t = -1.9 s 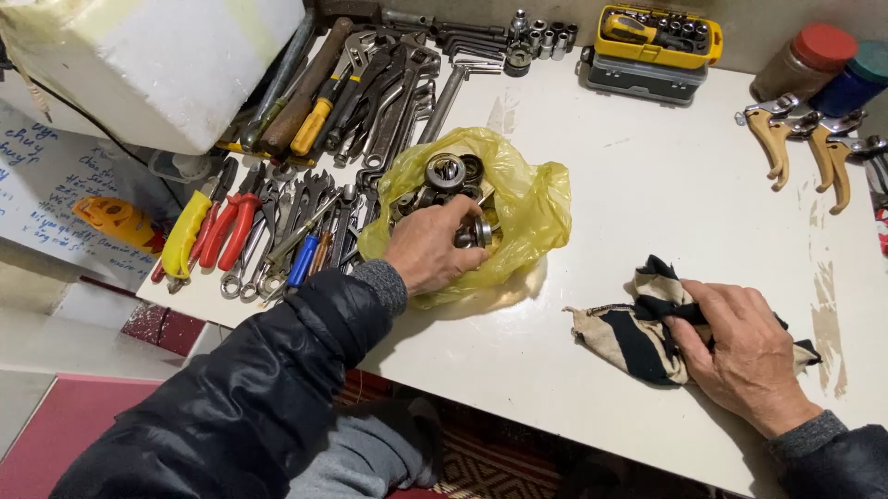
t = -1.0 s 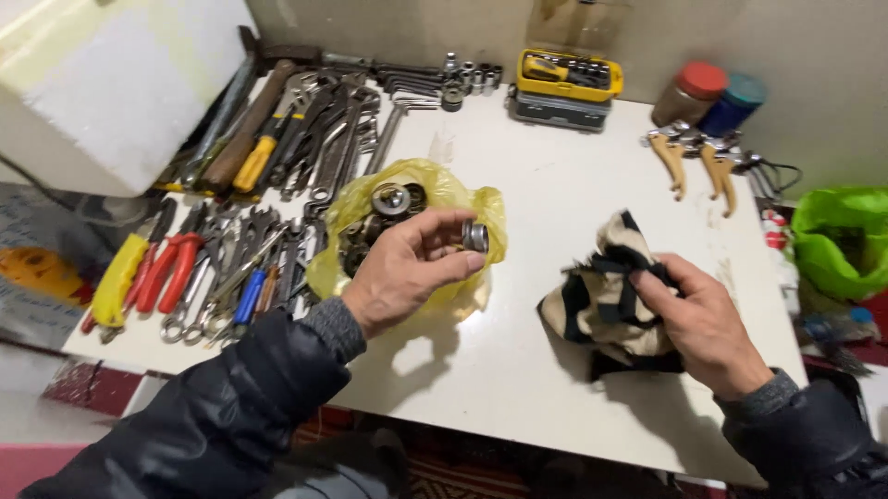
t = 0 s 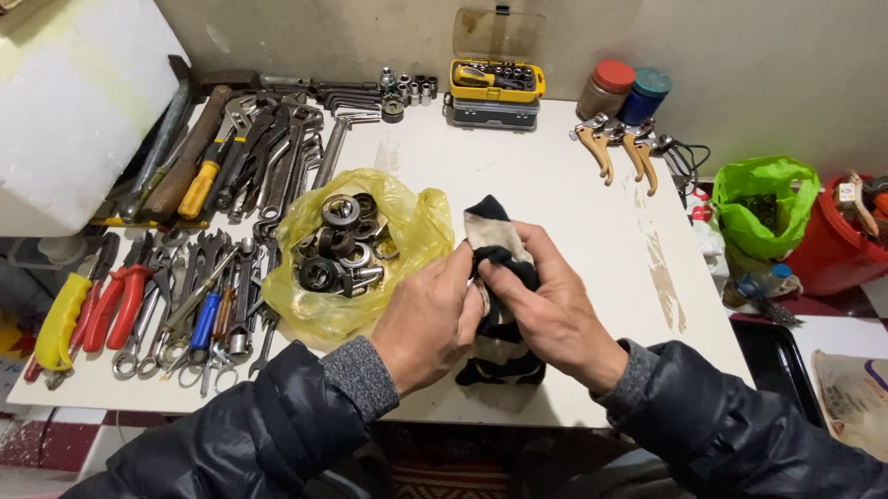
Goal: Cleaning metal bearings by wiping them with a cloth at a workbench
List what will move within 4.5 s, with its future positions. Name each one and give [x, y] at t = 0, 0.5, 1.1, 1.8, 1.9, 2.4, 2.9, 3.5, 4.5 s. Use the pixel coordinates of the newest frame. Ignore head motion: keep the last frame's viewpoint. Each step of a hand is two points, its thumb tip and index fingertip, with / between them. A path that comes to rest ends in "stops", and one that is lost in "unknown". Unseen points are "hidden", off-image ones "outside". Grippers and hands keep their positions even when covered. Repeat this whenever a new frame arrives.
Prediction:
black and beige striped cloth: [499, 298] [497, 302] [532, 295] [513, 289] [510, 275] [514, 293] [520, 278] [521, 289] [513, 308]
left hand: [474, 286]/[476, 272] [475, 288]/[482, 245] [485, 279]/[486, 240] [494, 271]/[503, 249] [496, 282]/[496, 272] [505, 278]/[512, 250] [502, 282]/[509, 254] [500, 264]/[503, 240] [498, 271]/[492, 261]
right hand: [483, 264]/[482, 236] [496, 255]/[489, 261] [571, 193]/[561, 225] [520, 224]/[509, 249] [508, 247]/[503, 245] [521, 227]/[514, 233] [513, 251]/[528, 242] [544, 229]/[514, 236] [511, 251]/[510, 252]

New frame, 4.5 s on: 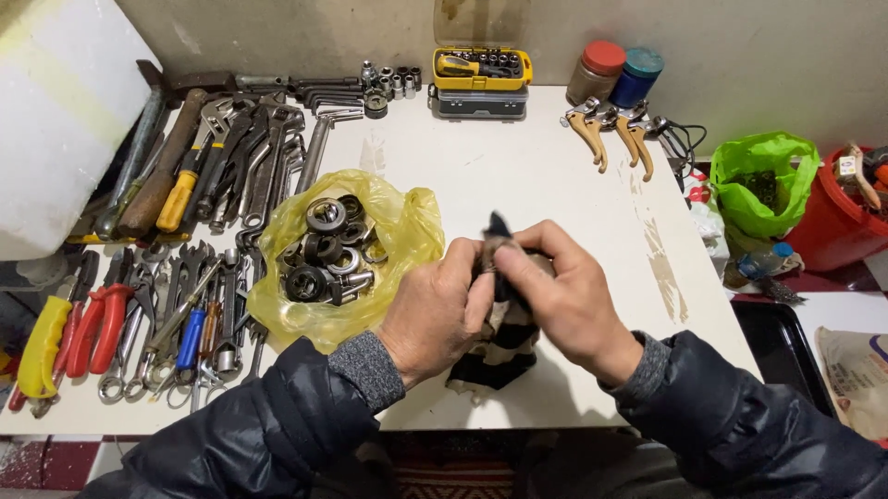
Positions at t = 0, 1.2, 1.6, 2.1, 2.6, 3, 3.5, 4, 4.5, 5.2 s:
black and beige striped cloth: [504, 312] [510, 317] [512, 320] [518, 316] [527, 301] [522, 320] [527, 337] [525, 332] [522, 308] [506, 325]
shiny metal bearing ring: [486, 258] [488, 261] [479, 254] [484, 246] [492, 252] [505, 278] [508, 295] [510, 284] [490, 247] hidden
left hand: [487, 273]/[480, 263] [494, 278]/[489, 261] [468, 246]/[483, 233] [468, 238]/[486, 226] [478, 242]/[493, 234] [502, 263]/[514, 259] [507, 283]/[517, 279] [506, 272]/[515, 265] [478, 246]/[484, 225] [486, 283]/[494, 250]
right hand: [499, 253]/[498, 253] [505, 239]/[499, 250] [526, 237]/[517, 229] [515, 251]/[508, 255] [547, 228]/[536, 209] [519, 236]/[506, 244] [509, 258]/[495, 260] [517, 249]/[505, 242] [564, 212]/[543, 221] [509, 253]/[502, 236]

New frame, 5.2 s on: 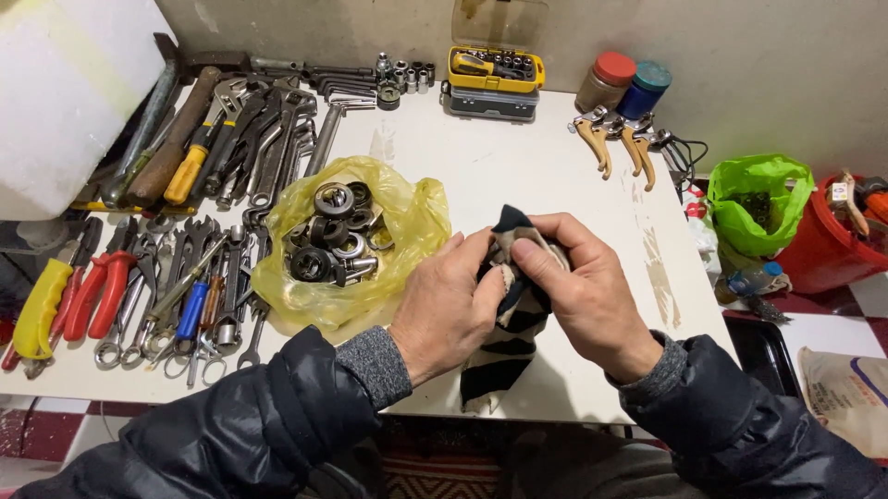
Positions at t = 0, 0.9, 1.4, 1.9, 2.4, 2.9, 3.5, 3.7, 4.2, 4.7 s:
black and beige striped cloth: [511, 312] [536, 279] [529, 271] [512, 275] [504, 293] [499, 287] [530, 286] [541, 276] [528, 307] [525, 301]
shiny metal bearing ring: hidden [484, 244] [488, 252] hidden hidden hidden [499, 263] [493, 258] [507, 255] [479, 222]
left hand: [493, 270]/[503, 238] [492, 258]/[496, 244] [495, 268]/[499, 260] [490, 276]/[496, 273] [499, 283]/[491, 281] [499, 278]/[486, 290] [502, 279]/[498, 261] [502, 274]/[501, 255] [517, 266]/[522, 253] [483, 229]/[491, 220]
right hand: [519, 241]/[512, 225] [550, 228]/[556, 204] [538, 249]/[554, 196] [545, 256]/[540, 209] [516, 243]/[493, 238] [519, 220]/[493, 226] [536, 265]/[544, 202] [545, 240]/[548, 219] [551, 240]/[535, 242] [545, 260]/[513, 258]

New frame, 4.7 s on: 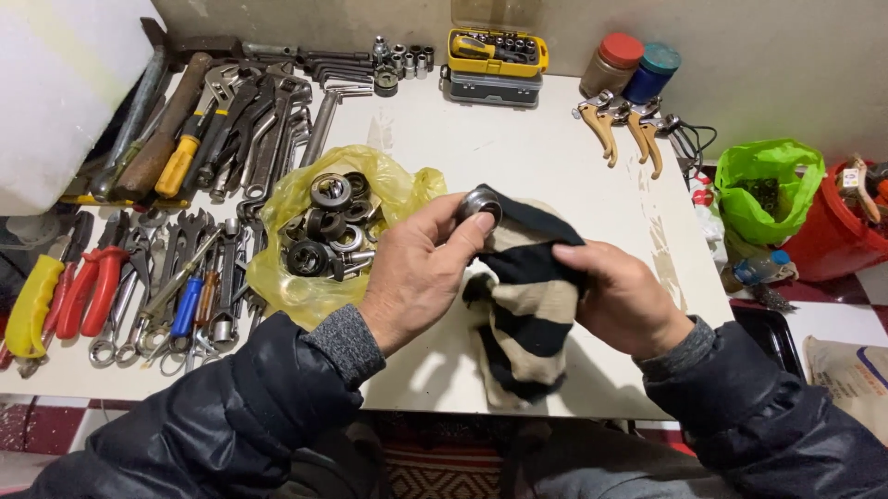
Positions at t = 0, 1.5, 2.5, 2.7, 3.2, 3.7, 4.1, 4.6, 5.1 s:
black and beige striped cloth: [527, 291] [513, 284] [516, 292] [514, 273] [523, 286] [531, 243] [530, 289] stops
shiny metal bearing ring: [480, 209] hidden [503, 229] [506, 232] [513, 237] [515, 239] [516, 240] [514, 240] hidden
left hand: [484, 217]/[492, 207] [496, 260]/[512, 227] [506, 255]/[509, 220] [500, 258]/[514, 225] [518, 263]/[519, 227] [506, 253]/[524, 216] [521, 256]/[526, 216] [523, 256]/[526, 214] [511, 266]/[520, 229]
right hand: [549, 248]/[516, 247] [518, 235]/[492, 237] [530, 212]/[501, 237] [532, 242]/[517, 256] [536, 234]/[520, 239] [523, 223]/[503, 232] [541, 220]/[522, 232] [535, 217]/[519, 223] [532, 215]/[515, 235]

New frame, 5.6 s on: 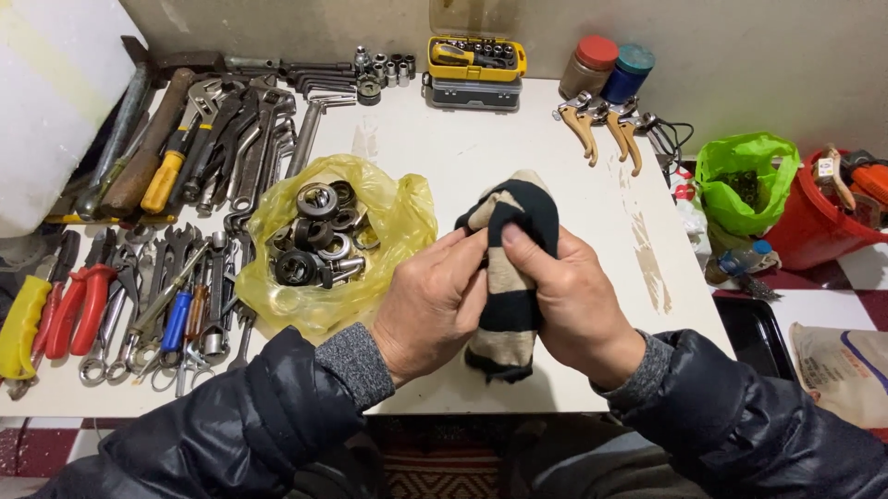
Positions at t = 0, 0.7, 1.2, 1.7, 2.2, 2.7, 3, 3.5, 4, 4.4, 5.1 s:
black and beige striped cloth: [509, 277] [514, 254] [509, 262] [527, 275] [531, 273] [507, 279] [507, 289] [512, 290] [509, 276] [515, 272] [515, 262]
shiny metal bearing ring: hidden hidden hidden [496, 241] [481, 231] [476, 241] [493, 234] [496, 241] hidden hidden hidden
left hand: [482, 265]/[502, 230] [485, 258]/[495, 222] [484, 257]/[492, 218] [503, 254]/[504, 212] [489, 246]/[495, 214] [479, 248]/[491, 212] [497, 247]/[502, 212] [498, 251]/[505, 218] [480, 259]/[498, 225] [482, 258]/[500, 227] [477, 254]/[504, 208]
right hand: [504, 220]/[491, 229] [500, 240]/[504, 239] [493, 250]/[487, 233] [524, 227]/[519, 218] [518, 252]/[518, 196] [507, 238]/[516, 224] [528, 231]/[512, 226] [524, 233]/[519, 234] [507, 240]/[514, 238] [513, 233]/[516, 228] [499, 242]/[518, 206]

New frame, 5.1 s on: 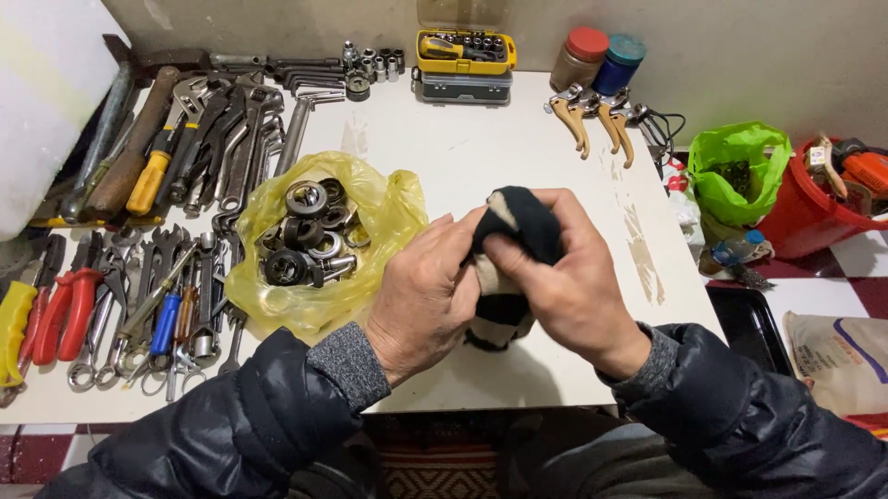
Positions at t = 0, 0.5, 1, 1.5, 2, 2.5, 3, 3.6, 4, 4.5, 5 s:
black and beige striped cloth: [508, 261] [505, 298] [511, 296] [521, 260] [512, 256] [501, 284] [494, 313] [496, 303] [498, 288] [507, 282] [500, 301]
shiny metal bearing ring: hidden [488, 238] [493, 243] hidden hidden hidden [480, 256] [478, 250] [479, 246] [481, 242] [490, 250]
left hand: [469, 253]/[495, 205] [486, 258]/[500, 214] [495, 263]/[508, 223] [483, 266]/[499, 218] [477, 262]/[494, 224] [469, 265]/[489, 239] [479, 269]/[493, 233] [480, 262]/[493, 231] [468, 272]/[488, 245] [478, 262]/[493, 216] [490, 264]/[501, 216]
right hand: [491, 240]/[510, 203] [520, 229]/[503, 236] [520, 240]/[524, 247] [509, 268]/[522, 234] [485, 267]/[503, 221] [492, 252]/[506, 231] [501, 230]/[488, 232] [498, 224]/[480, 235] [495, 246]/[502, 253] [505, 239]/[502, 227] [512, 239]/[509, 240]

